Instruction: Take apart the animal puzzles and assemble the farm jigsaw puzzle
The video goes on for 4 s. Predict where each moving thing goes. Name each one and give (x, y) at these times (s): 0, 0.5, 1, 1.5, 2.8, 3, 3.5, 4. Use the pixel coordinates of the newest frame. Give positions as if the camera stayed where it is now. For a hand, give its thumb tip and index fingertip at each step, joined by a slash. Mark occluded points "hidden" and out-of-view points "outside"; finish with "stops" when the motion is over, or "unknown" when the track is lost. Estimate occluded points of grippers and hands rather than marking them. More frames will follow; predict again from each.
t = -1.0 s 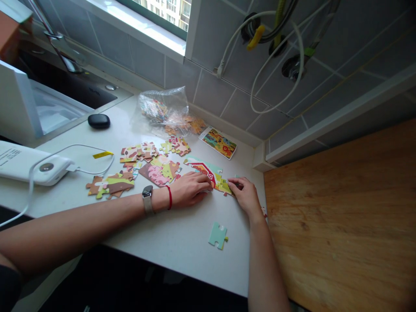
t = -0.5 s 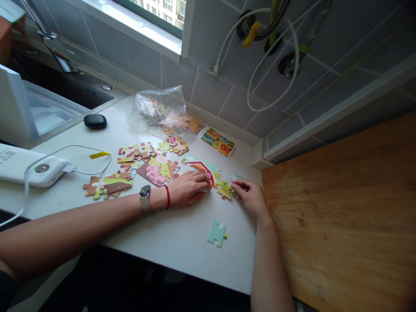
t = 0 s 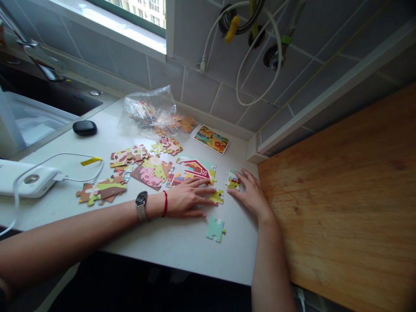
tractor puzzle piece: (233, 181) (233, 190) (231, 192) (229, 191) (227, 189) (227, 188) (230, 189) (231, 187)
left hand: (205, 217)/(218, 205) (206, 213)/(217, 202) (205, 213)/(215, 203) (206, 212)/(216, 203) (206, 212)/(215, 202) (207, 212)/(214, 202) (206, 214)/(215, 201) (205, 208)/(213, 199)
right hand: (229, 188)/(232, 173) (229, 200)/(229, 181) (227, 202)/(225, 181) (227, 202)/(219, 189) (225, 204)/(218, 198) (227, 200)/(220, 195) (229, 193)/(224, 190) (220, 201)/(221, 186)

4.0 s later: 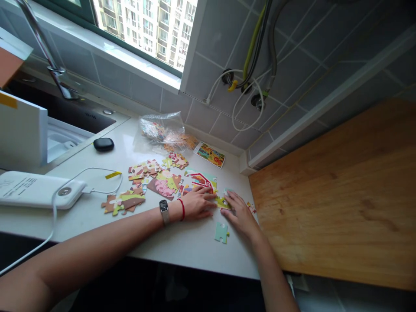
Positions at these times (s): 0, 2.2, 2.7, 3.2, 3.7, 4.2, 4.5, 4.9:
yellow-green grass puzzle piece: (221, 202) (228, 194) stops
pink pig puzzle section: (165, 184) (165, 184) (165, 184) (165, 184) (165, 184) (167, 185) (164, 184) (161, 191)
left hand: (212, 215)/(217, 207) (213, 215)/(214, 204) (213, 214)/(214, 204) (212, 215)/(214, 205) (204, 232)/(208, 221) (168, 202)/(173, 183) (172, 203)/(174, 183) (168, 215)/(170, 188)

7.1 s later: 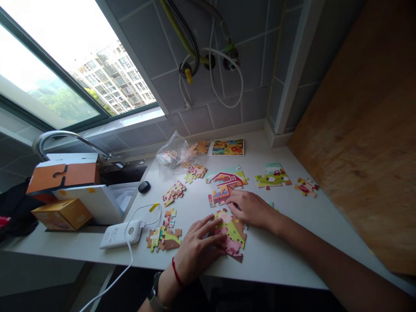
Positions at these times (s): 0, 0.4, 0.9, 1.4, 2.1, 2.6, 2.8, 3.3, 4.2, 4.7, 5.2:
pink pig puzzle section: (229, 235) (231, 231) (228, 225) (227, 224) (227, 220) (226, 219) (226, 219) (225, 219) (226, 216) stops
left hand: (222, 249)/(226, 237) (227, 247)/(227, 234) (224, 238)/(220, 220) (226, 238)/(216, 209) (224, 234)/(218, 212) (222, 231)/(218, 211) (222, 232)/(218, 210) (222, 232)/(219, 212) (221, 229)/(218, 210) (224, 231)/(221, 206) (231, 230)/(222, 201)
right hand: (230, 204)/(226, 207) (229, 208)/(220, 208) (225, 203)/(220, 205) (226, 205)/(222, 208) (225, 203)/(218, 205) (227, 199)/(221, 198) (236, 190)/(228, 189) (233, 200)/(229, 201) (233, 198)/(225, 191) (233, 199)/(227, 197) (234, 197)/(226, 193)

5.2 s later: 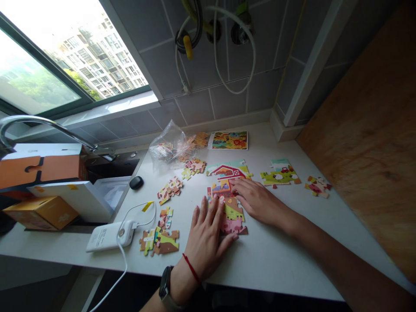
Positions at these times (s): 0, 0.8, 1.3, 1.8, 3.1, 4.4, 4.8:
left hand: (234, 232)/(224, 200) (251, 269)/(236, 220) (183, 249)/(179, 225) (200, 240)/(199, 216) (194, 207)/(196, 201) (193, 206)/(200, 199) (196, 207)/(207, 201)
right hand: (238, 196)/(228, 191) (239, 193)/(229, 190) (237, 193)/(228, 190) (251, 174)/(244, 170) (266, 160)/(257, 158) (266, 168)/(254, 166) (277, 168)/(265, 169)

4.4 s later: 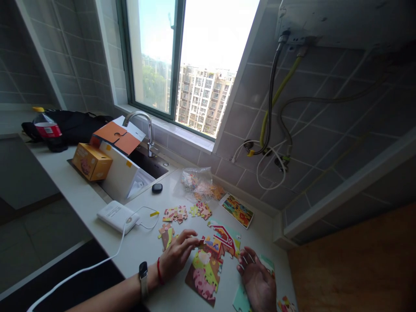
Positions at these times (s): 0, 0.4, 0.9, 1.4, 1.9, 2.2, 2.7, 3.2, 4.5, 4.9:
left hand: (190, 244)/(199, 243) (190, 246)/(201, 248) (192, 246)/(201, 250) (192, 250)/(200, 255) (194, 261)/(201, 257) (195, 260)/(201, 256) (198, 265)/(205, 260) (226, 273)/(233, 269) (228, 269)/(233, 272) (222, 250)/(231, 248)
right hand: (256, 258)/(248, 248) (264, 264)/(255, 258) (256, 298)/(254, 306) unknown

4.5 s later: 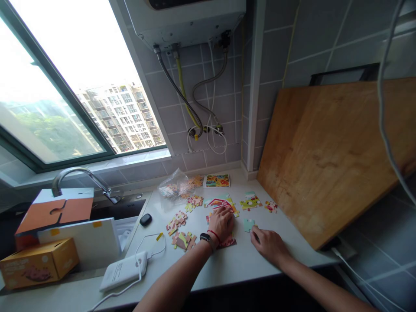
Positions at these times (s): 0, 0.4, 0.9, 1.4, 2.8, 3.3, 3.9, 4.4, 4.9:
bunch of loose puzzle pieces: (176, 223) (176, 223) (176, 223) (176, 223) (176, 220) (175, 217) (202, 206) (212, 205) (210, 208)
left hand: (232, 217)/(235, 216) (222, 211)/(226, 205) (229, 216)/(233, 212) (224, 217)/(226, 204) (174, 233)/(182, 212) (172, 226)/(174, 215) (205, 212)/(205, 208) (214, 208)/(215, 206) (208, 205)/(210, 202)
right hand: (253, 232)/(253, 236) (253, 232)/(254, 236) (253, 232)/(254, 236) (228, 217)/(224, 207) (231, 222)/(225, 215) (231, 222)/(226, 215) (232, 222)/(224, 218) (218, 204)/(215, 205) (219, 207)/(215, 205)

